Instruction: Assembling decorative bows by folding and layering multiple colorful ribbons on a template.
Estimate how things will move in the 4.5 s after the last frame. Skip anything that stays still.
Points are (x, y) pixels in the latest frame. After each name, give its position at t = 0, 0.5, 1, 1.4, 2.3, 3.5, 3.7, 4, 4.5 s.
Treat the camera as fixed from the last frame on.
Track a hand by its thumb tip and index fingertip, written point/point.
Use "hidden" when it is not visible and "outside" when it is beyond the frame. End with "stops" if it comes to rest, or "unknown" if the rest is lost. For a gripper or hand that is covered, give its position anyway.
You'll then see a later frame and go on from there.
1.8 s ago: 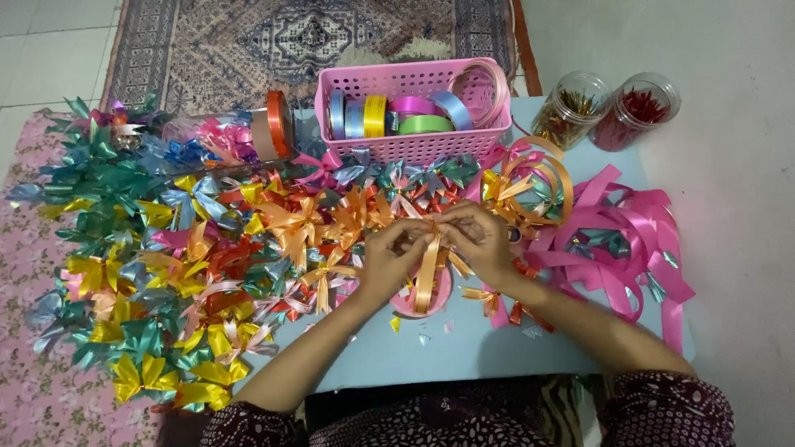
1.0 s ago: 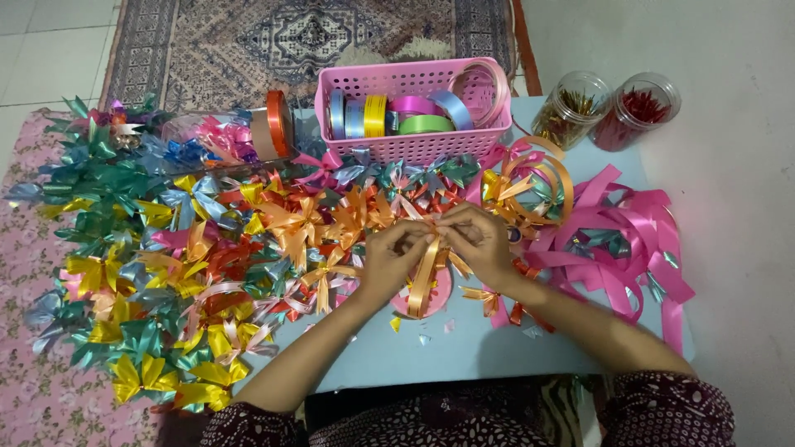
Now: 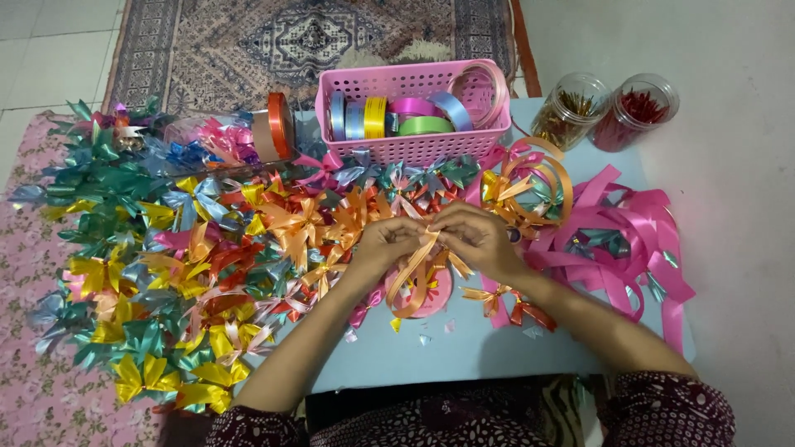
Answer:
right hand: (438, 234)/(430, 228) (433, 245)/(428, 239) (432, 237)/(429, 236) (434, 237)/(431, 233) (438, 232)/(433, 207) (434, 233)/(432, 226) (450, 220)/(447, 214) (479, 203)/(475, 195) (507, 244)/(492, 231)

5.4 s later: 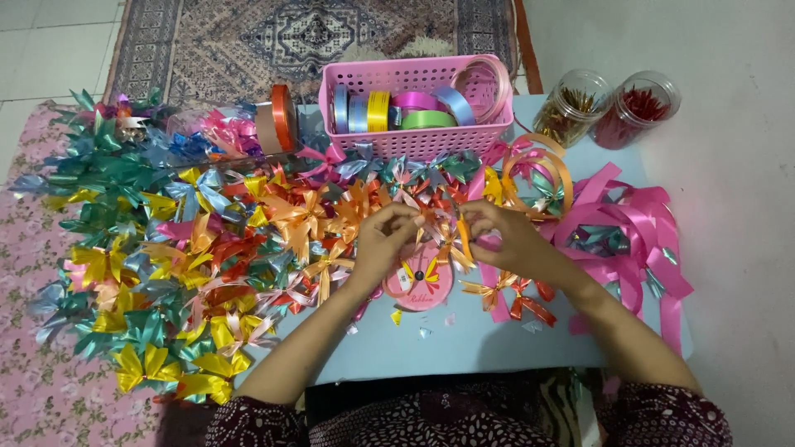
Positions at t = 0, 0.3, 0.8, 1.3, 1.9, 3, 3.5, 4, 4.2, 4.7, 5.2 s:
orange ribbon strip: (416, 243) (416, 244) (416, 243) (416, 243) (415, 244) (414, 247) (415, 245) (414, 243) (417, 240) (422, 233) (428, 259)
small orange-handled scissors: (462, 232) (451, 240) (443, 248) (443, 248) (442, 248) (444, 248) (444, 246) (451, 222) (456, 216) (445, 215) (447, 213)
left hand: (428, 218)/(426, 212) (431, 217)/(427, 212) (423, 220)/(421, 219) (420, 220)/(420, 219) (422, 218)/(422, 218) (422, 220)/(422, 219) (422, 220)/(421, 220) (421, 216)/(418, 212) (418, 214)/(417, 210) (417, 216)/(419, 206) (428, 249)/(442, 236)
right hand: (473, 252)/(459, 211) (463, 262)/(449, 224) (451, 267)/(439, 233) (446, 266)/(436, 230) (446, 265)/(436, 231) (448, 259)/(434, 229) (452, 260)/(440, 230) (463, 235)/(454, 206) (465, 228)/(456, 203) (458, 225)/(450, 217) (453, 245)/(447, 239)

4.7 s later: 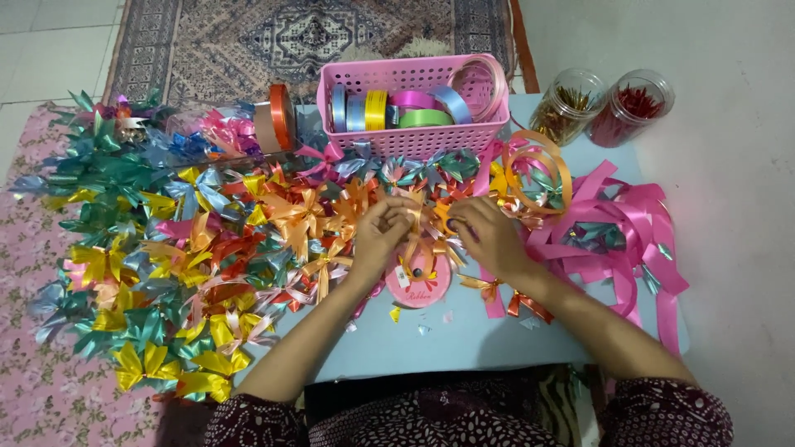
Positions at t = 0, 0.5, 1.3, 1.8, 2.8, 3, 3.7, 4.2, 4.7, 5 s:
orange ribbon strip: (419, 231) (425, 257) (442, 228) (422, 215) (426, 217) (424, 218) (427, 222) stops
left hand: (414, 215)/(415, 204) (425, 247)/(439, 234) (441, 238)/(445, 235) (430, 228)/(428, 213) (436, 222)/(436, 214) (447, 232)/(439, 218) (433, 227)/(430, 202) (433, 229)/(428, 216) (436, 231)/(431, 220) (436, 234)/(434, 222)
right hand: (455, 223)/(447, 215) (450, 243)/(444, 237) (447, 242)/(453, 238) (450, 233)/(456, 228) (447, 225)/(451, 221) (434, 229)/(439, 225) (435, 227)/(433, 218) (436, 228)/(439, 222) stops

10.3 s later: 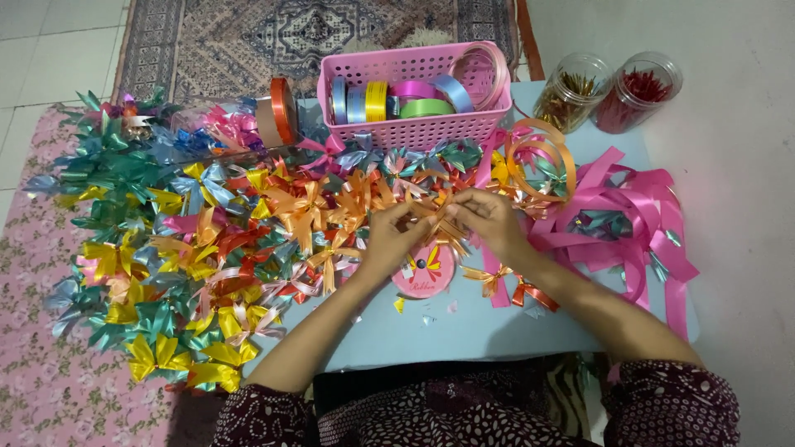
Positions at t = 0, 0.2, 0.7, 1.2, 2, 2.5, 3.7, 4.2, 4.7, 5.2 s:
right hand: (448, 206)/(447, 206) (453, 194)/(439, 199) (446, 190)/(436, 197) (438, 221)/(437, 217) (444, 210)/(445, 215) (437, 225)/(438, 209) (438, 220)/(439, 212) (452, 200)/(443, 211) (440, 222)/(440, 219) (440, 222)/(440, 215)

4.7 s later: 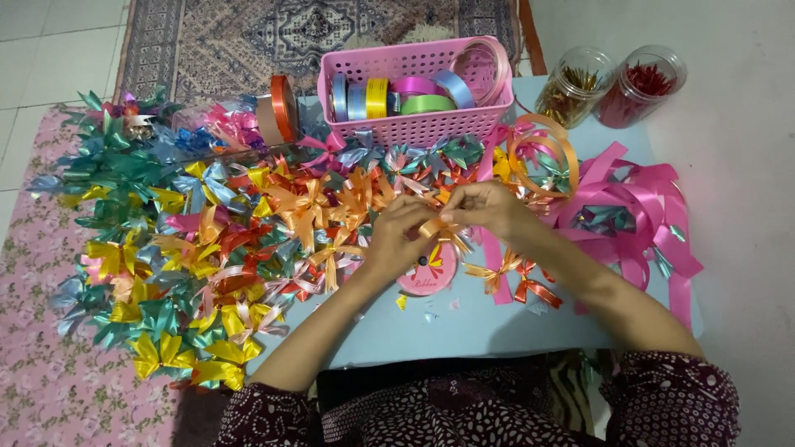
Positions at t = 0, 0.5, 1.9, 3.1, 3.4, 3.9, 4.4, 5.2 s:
orange ribbon strip: (435, 225) (432, 226) (432, 222) (436, 207) (435, 204) (437, 197) (429, 214) (432, 215)
left hand: (441, 230)/(440, 221) (438, 230)/(437, 218) (444, 228)/(446, 225) (430, 206)/(429, 200) (432, 207)/(431, 202) (440, 214)/(440, 207) (423, 199)/(424, 194) (444, 213)/(436, 212)
right hand: (441, 219)/(442, 216) (442, 219)/(442, 212) (445, 219)/(443, 212) (433, 225)/(445, 218) (435, 211)/(433, 203) (450, 206)/(453, 201) (457, 207)/(453, 199) (443, 212)/(448, 203)

